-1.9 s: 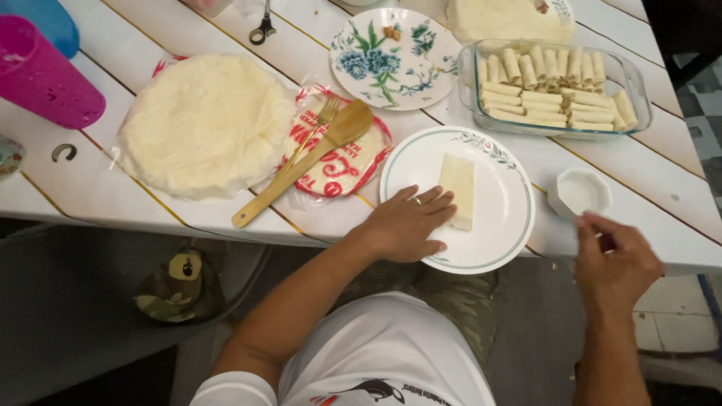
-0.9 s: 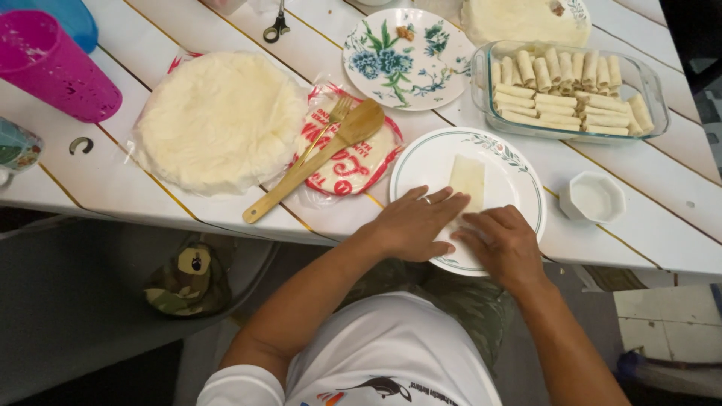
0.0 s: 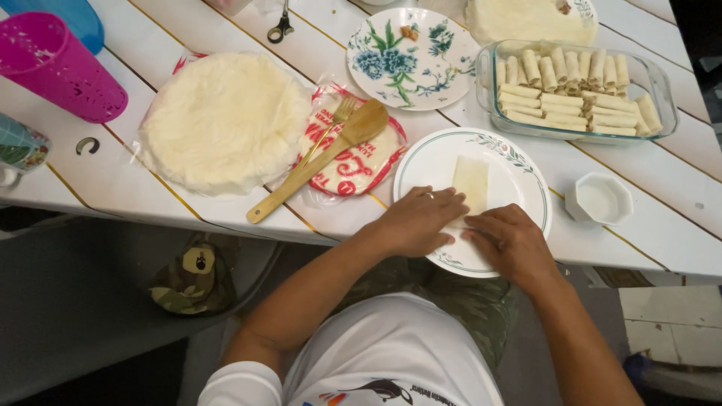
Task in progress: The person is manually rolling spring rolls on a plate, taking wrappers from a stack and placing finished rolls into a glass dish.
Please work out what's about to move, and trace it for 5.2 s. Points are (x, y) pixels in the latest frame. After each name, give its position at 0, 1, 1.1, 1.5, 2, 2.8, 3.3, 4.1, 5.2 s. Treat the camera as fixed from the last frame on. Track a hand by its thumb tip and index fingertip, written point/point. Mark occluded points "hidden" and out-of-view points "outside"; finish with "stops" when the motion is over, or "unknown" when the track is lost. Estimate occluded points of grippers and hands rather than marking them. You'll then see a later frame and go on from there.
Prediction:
left hand: (450, 240)/(466, 205) (455, 224)/(448, 222) (457, 222)/(449, 222) (457, 222)/(454, 218) (453, 211)/(462, 205) (451, 206)/(462, 200) (456, 213)/(455, 207) (460, 202)/(458, 202) (456, 196)/(459, 194)
right hand: (471, 232)/(465, 221) (476, 230)/(470, 219) (475, 230)/(470, 221) (477, 232)/(474, 216) (482, 227)/(479, 214) (487, 214)/(486, 200) (484, 223)/(482, 213) (481, 214)/(478, 208) (487, 212)/(482, 195)

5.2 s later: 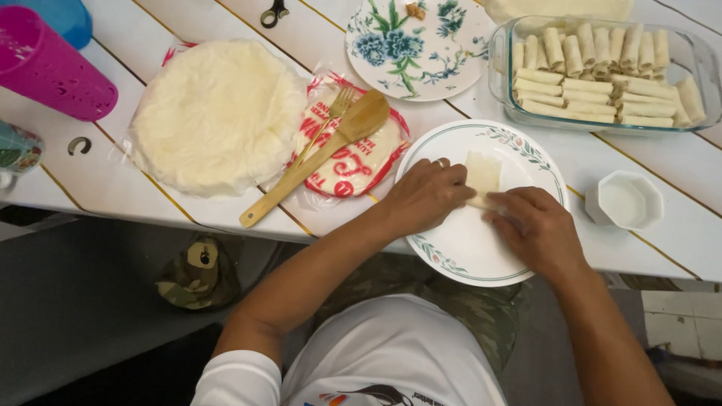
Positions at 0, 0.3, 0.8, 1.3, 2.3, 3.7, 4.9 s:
spring roll: (482, 182) (481, 181) (483, 182) (481, 179) (484, 177) (484, 176) (485, 164)
left hand: (461, 199)/(464, 196) (464, 203)/(465, 195) (464, 198)/(463, 194) (461, 196)/(467, 186) (465, 189)/(467, 181) (470, 179)/(473, 171) (473, 164)/(478, 159)
right hand: (495, 216)/(490, 198) (495, 207)/(489, 199) (492, 207)/(491, 197) (488, 204)/(488, 195) (493, 197)/(490, 188) (493, 188)/(493, 178) (496, 166)/(495, 162)

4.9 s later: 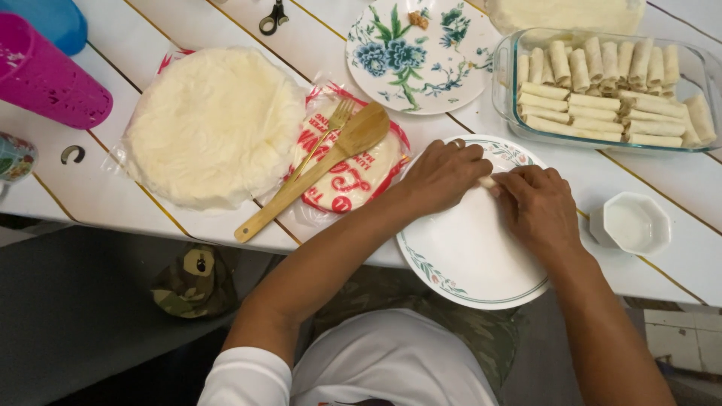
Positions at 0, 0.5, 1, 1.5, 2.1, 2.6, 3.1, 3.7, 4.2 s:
spring roll: (487, 182) (488, 176) (487, 189) (473, 217) (462, 236) (461, 246) stops
left hand: (475, 181)/(480, 176) (479, 176)/(479, 174) (476, 201)/(491, 177) (469, 223)/(478, 208) (461, 248)/(469, 225) (453, 252)/(458, 230) (451, 256)/(457, 234) (446, 253)/(452, 233) (454, 258)/(459, 238)
right hand: (498, 185)/(498, 180) (497, 183)/(497, 174) (488, 199)/(486, 191) (486, 226)/(486, 200) (470, 249)/(476, 229) (460, 262)/(472, 231) (460, 259)/(475, 234) (456, 260)/(466, 242) (460, 262)/(465, 243)

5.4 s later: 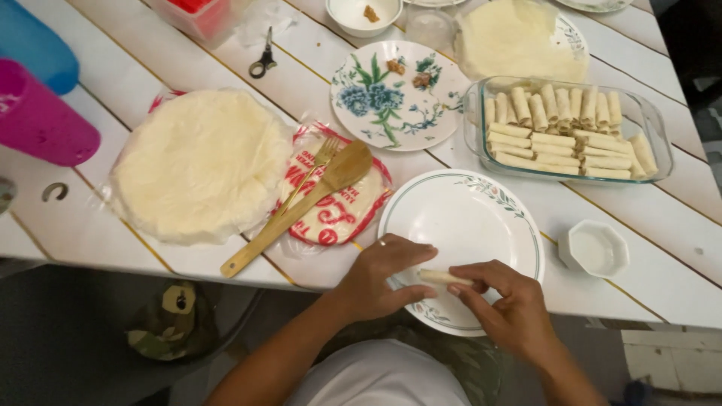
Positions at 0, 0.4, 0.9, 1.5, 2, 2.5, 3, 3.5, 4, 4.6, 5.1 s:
spring roll: (444, 277) (536, 227) (663, 175) (620, 167) (619, 169) (656, 160) (592, 156) (565, 163) stops
left hand: (433, 294)/(433, 252) (419, 283)/(412, 248) (417, 273)/(410, 239) stops
right hand: (455, 290)/(453, 271) (547, 242)/(550, 221) (673, 179)/(676, 173) (629, 170)/(626, 161) (628, 175)/(626, 169) (664, 168)/(662, 160) (603, 165)/(597, 152) (573, 166)/(572, 164) (574, 161)/(566, 156) (620, 138)/(604, 129) (498, 269)/(495, 251)

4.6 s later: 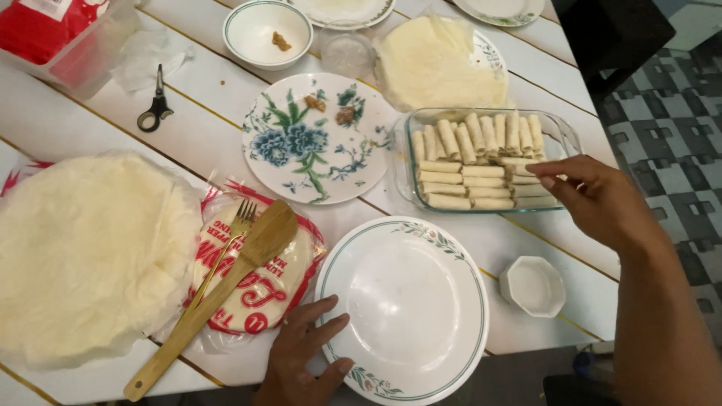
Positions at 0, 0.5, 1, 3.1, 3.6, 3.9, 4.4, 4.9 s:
thin round spring roll wrapper: hidden hidden hidden (92, 250) (83, 234) (18, 246) (198, 349) (309, 369)
left hand: (351, 357)/(342, 319) (348, 374)/(341, 332) (237, 292)/(232, 267) (140, 215)/(128, 191) (65, 222)/(45, 198) (15, 249)/outside outside/(261, 378) (261, 367)/(249, 287)
right hand: (545, 181)/(529, 171) (444, 327)/(439, 307) (465, 335)/(473, 307) unknown

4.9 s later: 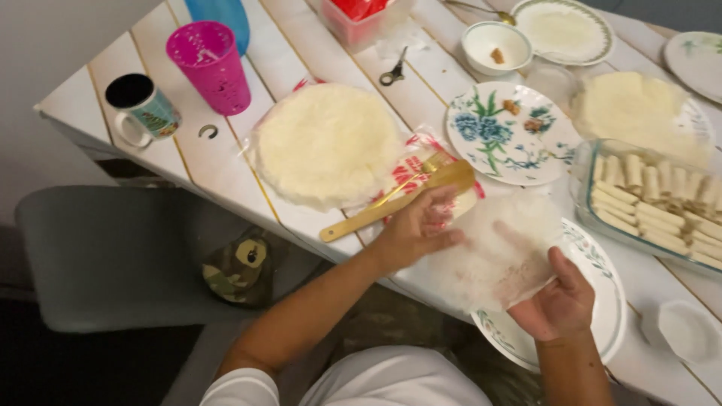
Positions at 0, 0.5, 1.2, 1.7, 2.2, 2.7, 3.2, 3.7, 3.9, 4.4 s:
thin round spring roll wrapper: (496, 250) (494, 264) (511, 280) (503, 292) (526, 296) (522, 283) (527, 278) (521, 278) (517, 280) (538, 289)
left hand: (458, 237)/(455, 191) (486, 235)/(480, 228) (502, 246)/(500, 248) (517, 264)/(520, 260) (515, 285)/(521, 248) (498, 254)/(499, 234) (513, 234)/(515, 230) (512, 238)/(516, 225) (507, 245)/(513, 227) (506, 262)/(519, 239)
right hand: (557, 249)/(492, 225) (532, 286)/(527, 278) (550, 300)/(548, 294) (541, 300)/(547, 284) (563, 284)/(564, 278) (554, 292)/(556, 280) (560, 302)/(562, 287) (577, 292)/(565, 288) (555, 303)/(562, 288) (586, 304)/(591, 295)

